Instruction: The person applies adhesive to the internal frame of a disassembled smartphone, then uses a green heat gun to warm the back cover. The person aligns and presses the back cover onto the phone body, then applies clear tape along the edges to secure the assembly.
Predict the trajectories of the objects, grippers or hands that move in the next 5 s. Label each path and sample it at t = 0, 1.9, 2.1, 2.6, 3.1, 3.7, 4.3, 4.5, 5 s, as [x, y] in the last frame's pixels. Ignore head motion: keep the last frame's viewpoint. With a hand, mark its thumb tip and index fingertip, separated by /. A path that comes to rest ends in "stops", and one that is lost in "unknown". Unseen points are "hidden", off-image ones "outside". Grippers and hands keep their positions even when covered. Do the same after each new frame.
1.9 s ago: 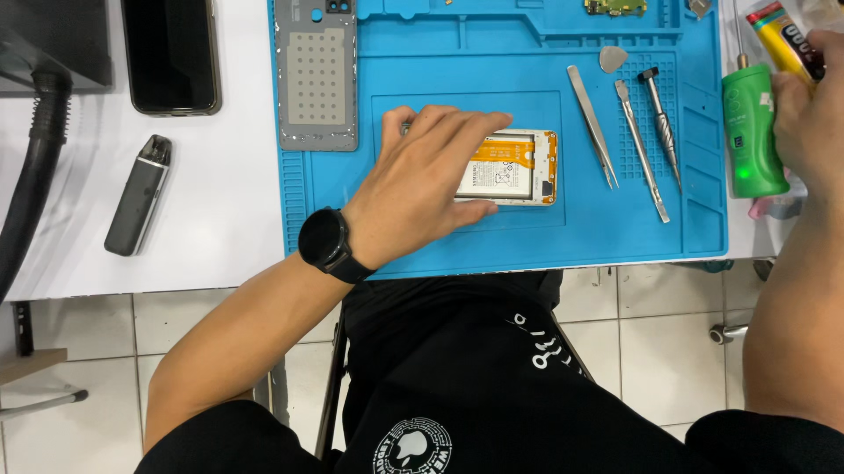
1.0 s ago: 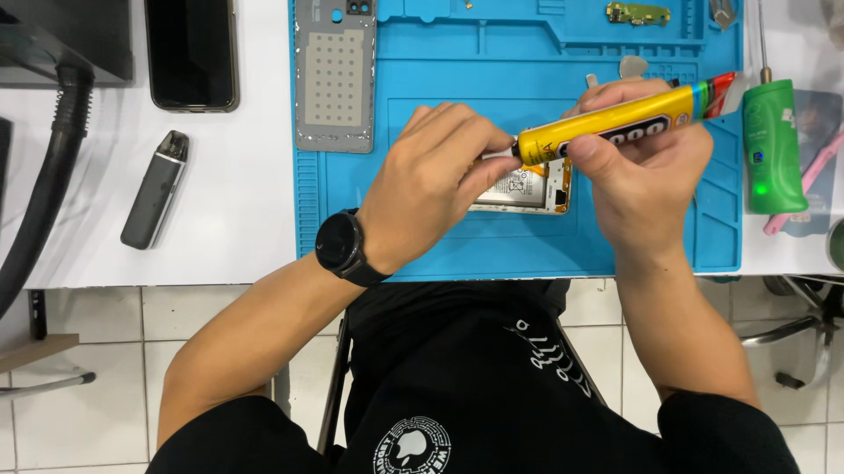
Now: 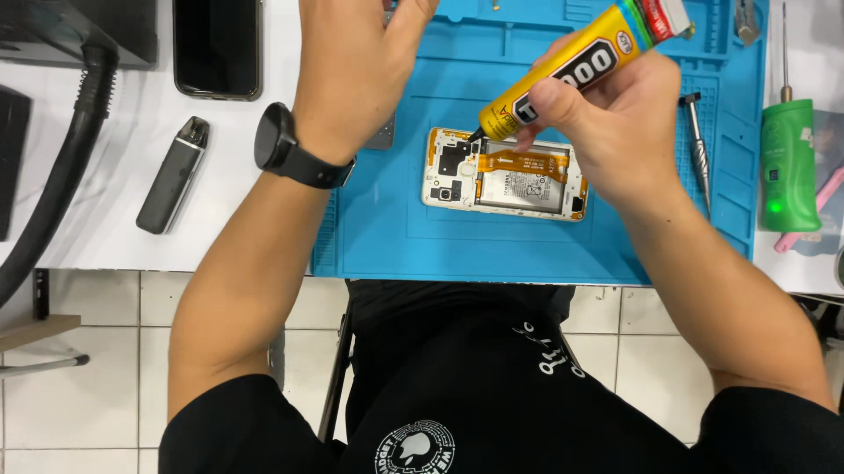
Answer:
yellow T-7000 glue tube: [580, 66] [545, 72] [549, 72] [560, 74] [572, 76] [584, 75] [589, 70] [592, 71] [602, 74]
right hand: [535, 91]/[538, 92] [500, 89]/[505, 113] [505, 90]/[509, 111] [513, 90]/[519, 115] [528, 91]/[532, 119] [542, 85]/[542, 121] [545, 80]/[546, 120] [549, 81]/[549, 119] [557, 81]/[558, 117]

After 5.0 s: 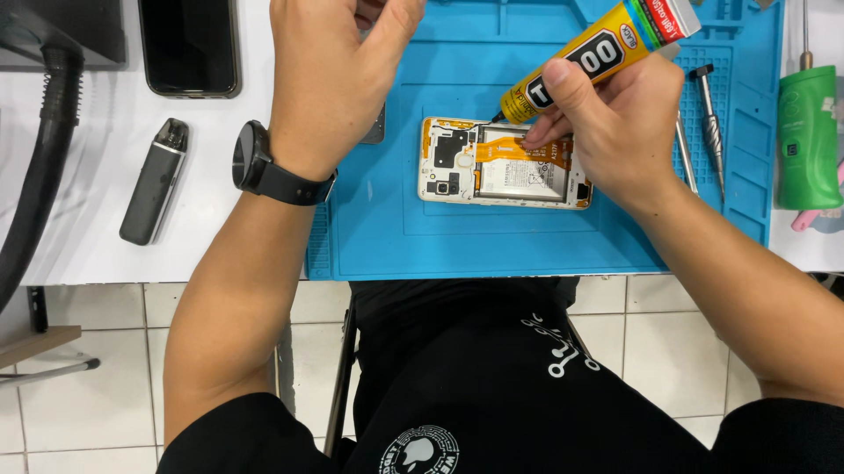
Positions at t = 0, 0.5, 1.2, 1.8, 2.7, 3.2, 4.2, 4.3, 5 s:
yellow T-7000 glue tube: [597, 57] [617, 62] [638, 66] [659, 70] [686, 77] [704, 81] [720, 100] [720, 102] [715, 129]
left hand: outside/[394, 25] outside/[397, 35] outside/[420, 20] outside/[424, 17] outside/[427, 22] outside/[431, 14] outside/[430, 19] stops
right hand: [549, 67]/[553, 105] [568, 71]/[565, 103] [589, 73]/[582, 105] [613, 76]/[606, 109] [639, 79]/[627, 105] [657, 82]/[643, 120] [675, 94]/[658, 130] [675, 97]/[657, 129] [673, 123]/[656, 151]

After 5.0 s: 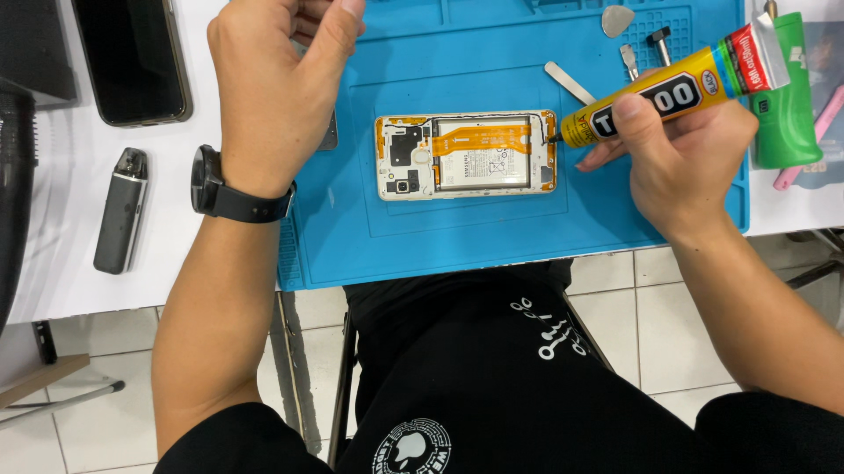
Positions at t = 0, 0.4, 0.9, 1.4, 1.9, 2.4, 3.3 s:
yellow T-7000 glue tube: [667, 97] [669, 109] [666, 125] [662, 138] [652, 148] [633, 148] [584, 146]
left hand: [354, 0]/[353, 23] [352, 1]/[351, 20] [353, 1]/[352, 22] [354, 1]/[354, 27] [354, 4]/[353, 22] [347, 5]/[343, 37] [332, 12]/[307, 60]
right hand: [623, 95]/[614, 126] [624, 107]/[614, 135] [624, 125]/[614, 143] [621, 139]/[606, 175] [612, 151]/[601, 186] [590, 153]/[580, 200] [543, 158]/[546, 199]

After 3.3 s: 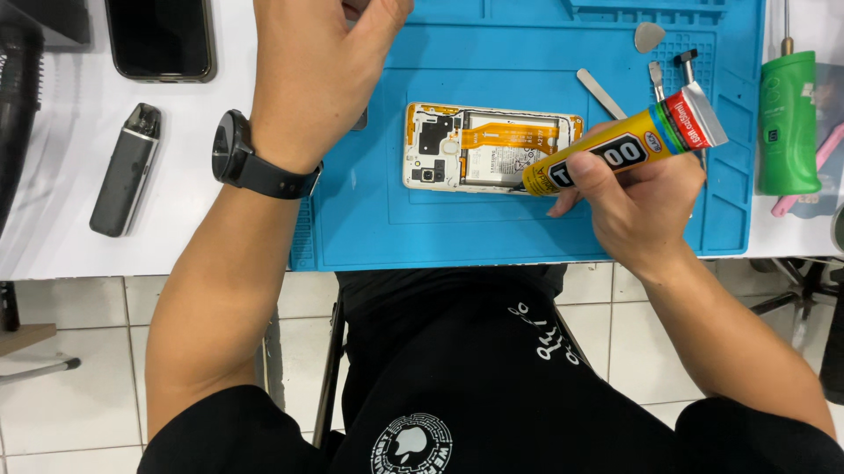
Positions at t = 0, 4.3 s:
yellow T-7000 glue tube: [620, 151] [484, 77]
right hand: [579, 159]/[572, 201] [436, 101]/[457, 136]

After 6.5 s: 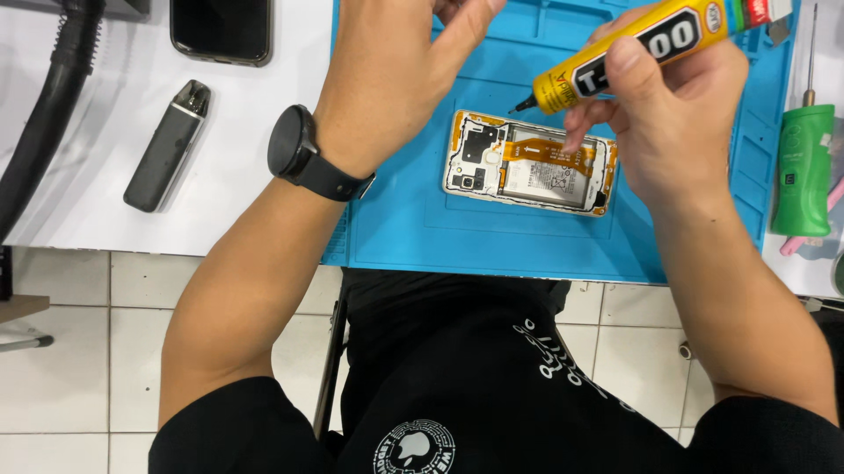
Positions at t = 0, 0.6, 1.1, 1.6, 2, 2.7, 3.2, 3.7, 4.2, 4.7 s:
yellow T-7000 glue tube: [653, 46] outside outside outside outside [842, 15] [838, 16] outside outside outside
small white glue cap: hidden [523, 67] [537, 93] [538, 93] [528, 110] [523, 105] [534, 100] [592, 81] [659, 57] [737, 30]
gray phone back cover: hidden [407, 12] [407, 12] [407, 12] [407, 12] [407, 12] [407, 12] [407, 12] [399, 14] outside
left hand: [502, 0]/[476, 15] [579, 75]/[573, 65] [589, 96]/[579, 91] [588, 94]/[577, 93] [572, 116]/[564, 104] [577, 132]/[557, 85] [571, 112]/[537, 118] [423, 18]/outside [401, 57]/outside outside
right hand: [617, 51]/[603, 55] [763, 54]/[703, 26] [767, 59]/[715, 23] [764, 60]/[713, 31] [683, 106]/[666, 53] [666, 106]/[654, 54] [665, 100]/[652, 50] [737, 28]/outside [644, 39]/outside outside

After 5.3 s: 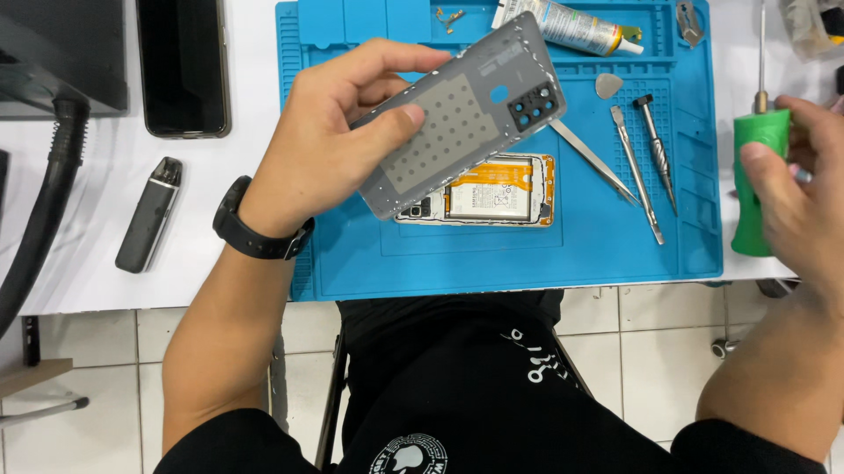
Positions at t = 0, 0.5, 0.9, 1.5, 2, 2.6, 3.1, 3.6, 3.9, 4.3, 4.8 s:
gray phone back cover: [455, 118] [451, 160] [444, 43] outside [332, 58] [271, 74] [271, 86] [279, 90] [294, 86] [312, 80] [342, 81]
green rotary tool with metal rod: [760, 178] [566, 112] [575, 80] [563, 168] [527, 264] [508, 261] stops
left hand: [419, 113]/[446, 69] [428, 134]/[434, 105] [465, 119]/[462, 66] outside [355, 54]/[448, 55] [340, 87]/[405, 39] [336, 103]/[385, 40] [349, 112]/[393, 60] [349, 94]/[403, 57] [351, 83]/[422, 52] [374, 81]/[448, 50]
right hand: [751, 154]/[776, 105] [553, 136]/[569, 70] [558, 80]/[573, 37] [554, 230]/[536, 138] [527, 304]/[522, 227] [519, 304]/[509, 231] [518, 301]/[508, 230] [521, 298]/[511, 226] stops

